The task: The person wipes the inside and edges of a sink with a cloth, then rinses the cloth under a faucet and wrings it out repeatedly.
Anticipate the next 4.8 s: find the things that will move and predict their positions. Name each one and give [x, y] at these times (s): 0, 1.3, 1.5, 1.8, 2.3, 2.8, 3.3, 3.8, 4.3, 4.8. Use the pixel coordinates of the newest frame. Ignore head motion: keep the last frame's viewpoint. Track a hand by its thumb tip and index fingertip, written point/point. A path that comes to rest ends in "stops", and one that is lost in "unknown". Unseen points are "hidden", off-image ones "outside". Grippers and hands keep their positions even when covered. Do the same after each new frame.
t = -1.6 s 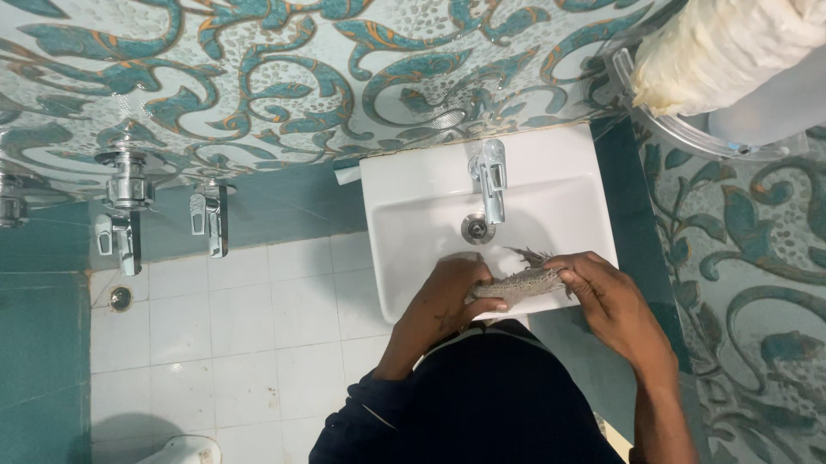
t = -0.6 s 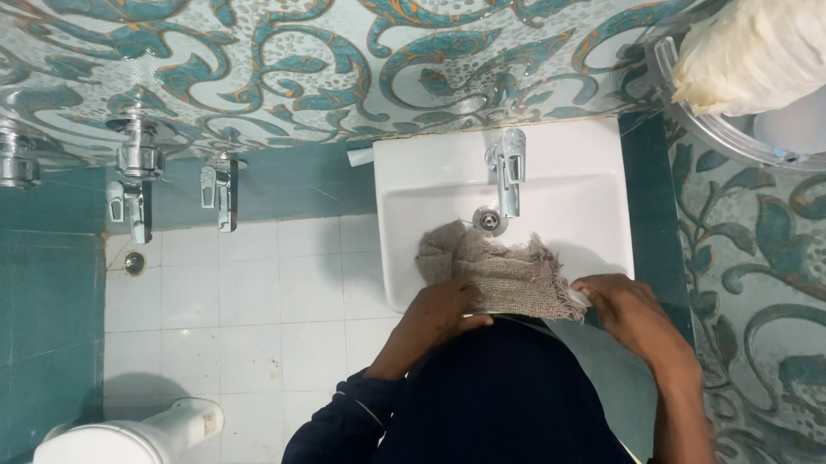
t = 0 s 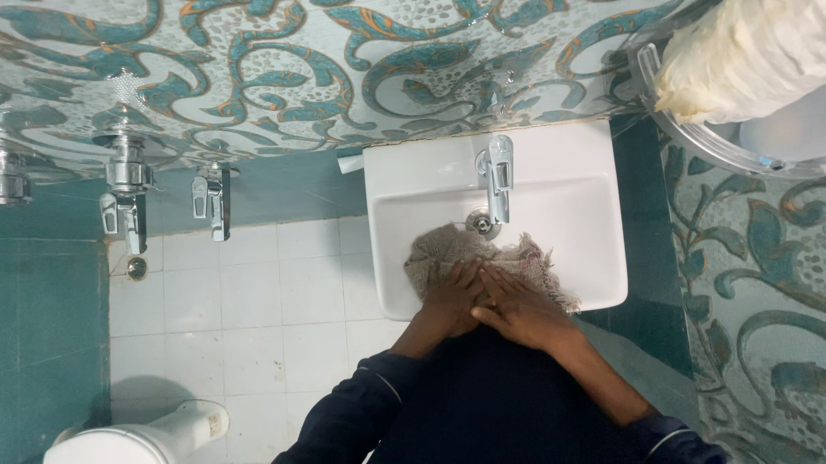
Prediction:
grey-brown frayed cloth: [483, 266] [514, 281] [551, 264] [437, 243] [536, 218] [414, 226] [570, 220] [423, 260] [572, 247] [431, 255]
left hand: [498, 305]/[494, 267] [553, 342]/[537, 285] [583, 340]/[571, 279] [471, 297]/[451, 258] [539, 265]/[560, 245] [427, 273]/[425, 243] [575, 288]/[584, 259] [434, 306]/[424, 295] [581, 316]/[585, 289] [441, 281]/[428, 286]
right hand: [477, 311]/[485, 270] [530, 325]/[545, 283] [551, 313]/[575, 275] [439, 271]/[443, 240] [530, 252]/[564, 214] [418, 256]/[425, 229] [572, 265]/[591, 242] [427, 295]/[423, 282] [582, 300]/[587, 273] [445, 288]/[441, 274]

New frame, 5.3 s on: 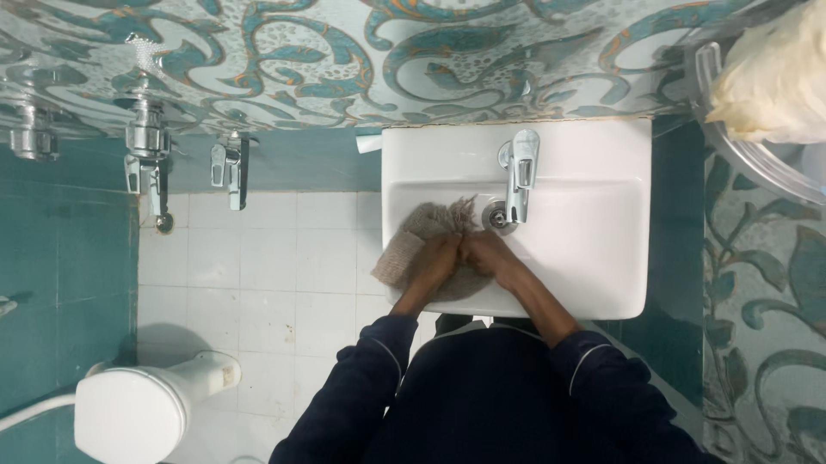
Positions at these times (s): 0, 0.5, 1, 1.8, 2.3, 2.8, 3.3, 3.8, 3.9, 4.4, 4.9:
grey-brown frayed cloth: [432, 241] [585, 228] [448, 221] [479, 227] [567, 218] [477, 221] [518, 234] [502, 242] [455, 247] [535, 272] [506, 238]
left hand: [458, 236]/[464, 254] [574, 229]/[568, 244] [436, 221]/[443, 226] [462, 212]/[460, 222] [552, 215]/[557, 224] [479, 236]/[471, 239] [557, 265]/[552, 257] [514, 275]/[496, 280] [470, 280]/[453, 288] [579, 291]/[582, 304] [499, 257]/[497, 270]
right hand: [465, 254]/[467, 256] [568, 252]/[574, 249] [449, 233]/[443, 224] [472, 226]/[468, 219] [567, 224]/[572, 220] [482, 238]/[480, 233] [542, 250]/[538, 247] [501, 254]/[494, 256] [459, 256]/[455, 269] [566, 265]/[565, 270] [494, 241]/[492, 246]

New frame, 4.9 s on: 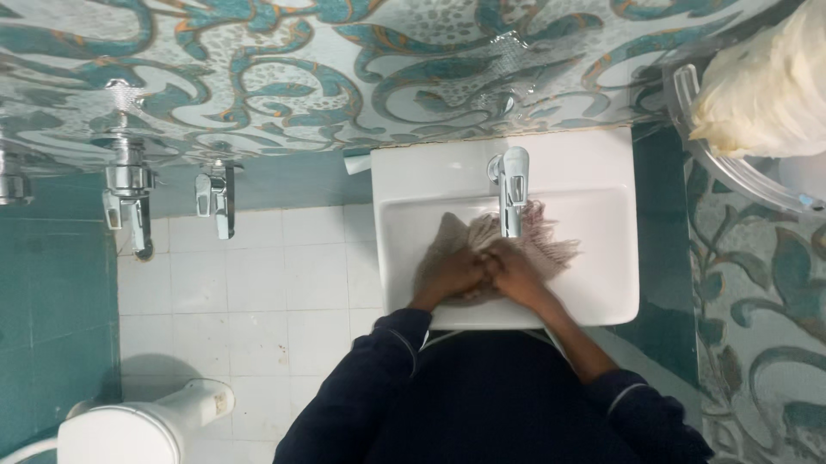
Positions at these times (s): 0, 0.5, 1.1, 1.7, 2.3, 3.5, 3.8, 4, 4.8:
grey-brown frayed cloth: [490, 250] [499, 232] [445, 233] [567, 229] [438, 223] [600, 196] [556, 205] [467, 233] [530, 240]
left hand: [484, 269]/[483, 281] [518, 241]/[516, 245] [454, 251]/[442, 250] [548, 229]/[549, 234] [436, 231]/[425, 235] [567, 256]/[561, 207] [504, 226]/[498, 209] [445, 227]/[439, 220] [512, 268]/[507, 249]
right hand: [479, 254]/[477, 259] [520, 230]/[533, 221] [439, 234]/[452, 234] [568, 239]/[580, 248] [437, 217]/[445, 215] [575, 213]/[605, 179] [528, 218]/[546, 206] [467, 240]/[472, 240] [525, 246]/[545, 229]

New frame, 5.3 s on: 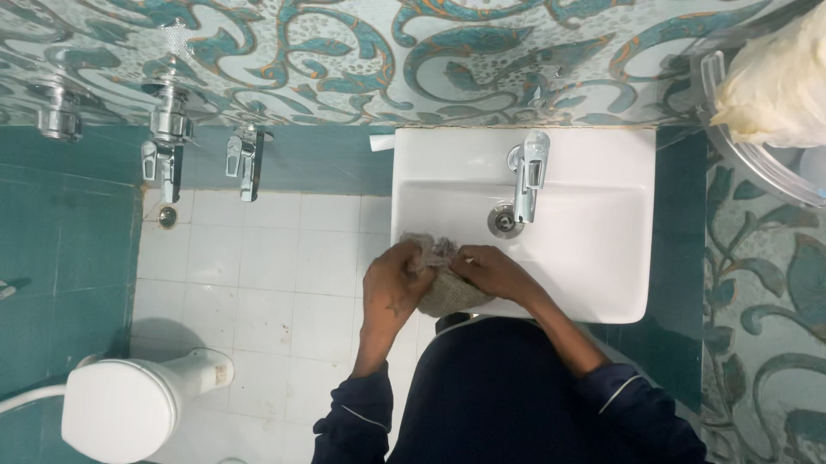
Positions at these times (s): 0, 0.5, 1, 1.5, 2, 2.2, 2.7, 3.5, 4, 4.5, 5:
grey-brown frayed cloth: [441, 273] [443, 153] [449, 146] [453, 159] [450, 162] [451, 160] [461, 153] [446, 201] [447, 204] [454, 216] [459, 214]
left hand: [433, 270]/[419, 255] [414, 176]/[388, 134] [401, 145]/[415, 149] [452, 147]/[462, 150] [443, 168]/[455, 163] [447, 142]/[462, 146] [447, 160]/[460, 160] [417, 230]/[426, 207] [417, 237]/[429, 207] [439, 253]/[444, 231] [468, 232]/[470, 210]
right hand: [453, 260]/[461, 270] [458, 182]/[497, 137] [425, 148]/[422, 147] [478, 143]/[471, 139] [468, 143]/[463, 135] [472, 176]/[477, 145] [456, 185]/[465, 160] [460, 246]/[467, 218] [486, 223]/[478, 204] [477, 251]/[468, 229] [469, 252]/[477, 217]

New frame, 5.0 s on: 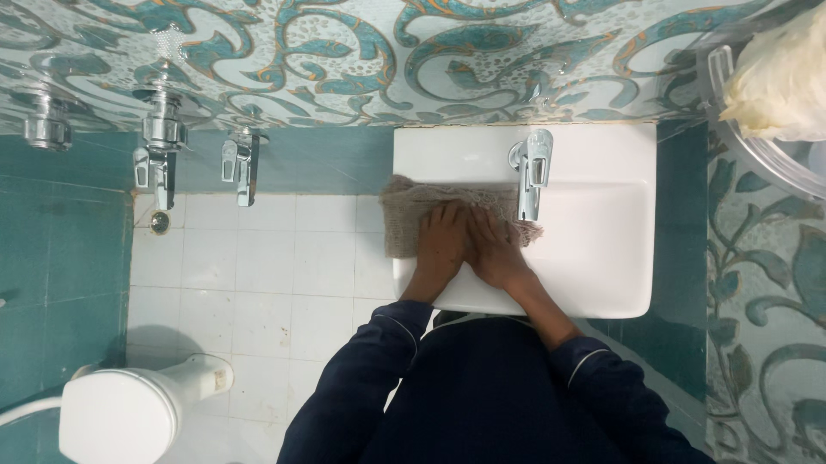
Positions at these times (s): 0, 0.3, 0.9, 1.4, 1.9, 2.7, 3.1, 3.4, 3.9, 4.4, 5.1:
grey-brown frayed cloth: [454, 214] [518, 233] [519, 243] [490, 251] [487, 246] [494, 243] [473, 237] [440, 227] [440, 234] [471, 232] [525, 239]
left hand: [464, 232]/[466, 209] [517, 254]/[527, 236] [484, 247]/[482, 224] [418, 256]/[423, 237] [525, 264]/[530, 256] [505, 264]/[514, 241] [479, 268]/[482, 235] [436, 265]/[439, 233] [446, 262]/[452, 232] [491, 263]/[502, 233] [545, 278]/[564, 252]
right hand: [465, 252]/[472, 216] [519, 264]/[540, 234] [516, 259]/[511, 241] [449, 282]/[446, 265] [530, 260]/[530, 245] [532, 267]/[561, 231] [484, 268]/[509, 228] [440, 263]/[458, 221] [450, 271]/[461, 227] [495, 265]/[514, 232] [549, 281]/[576, 252]

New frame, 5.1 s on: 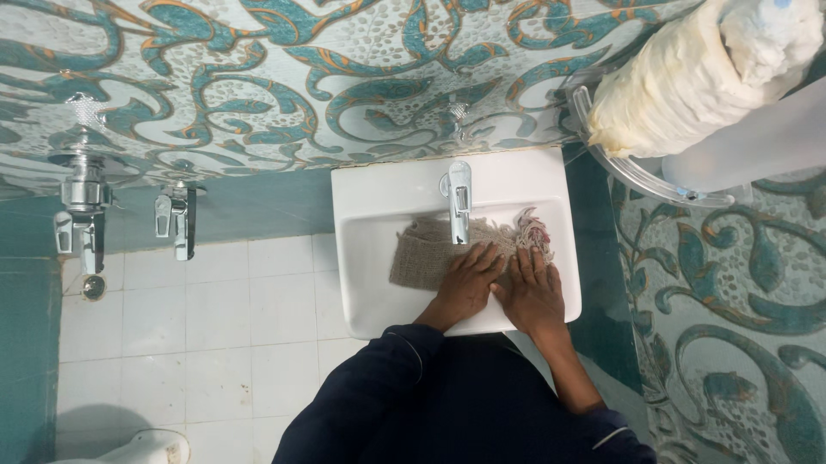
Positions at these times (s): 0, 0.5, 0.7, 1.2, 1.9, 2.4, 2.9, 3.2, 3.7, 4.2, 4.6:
grey-brown frayed cloth: [467, 251] [446, 268] [386, 292] [440, 279] [494, 273] [496, 240] [462, 241] [358, 248] [509, 239] [367, 254] [435, 267]
left hand: [490, 284]/[503, 258] [452, 308]/[456, 297] [388, 311]/[381, 316] [465, 312]/[464, 300] [525, 312]/[545, 282] [532, 266]/[537, 227] [481, 264]/[484, 237] [379, 282]/[382, 254] [517, 282]/[526, 268] [375, 294]/[382, 271] [473, 318]/[469, 291]
right hand: [492, 286]/[513, 257] [465, 323]/[473, 295] [404, 344]/[396, 313] [487, 336]/[488, 299] [554, 325]/[554, 299] [516, 253]/[540, 222] [463, 247]/[494, 217] [371, 269]/[381, 241] [516, 258]/[544, 231] [375, 275]/[386, 245] [455, 290]/[463, 277]

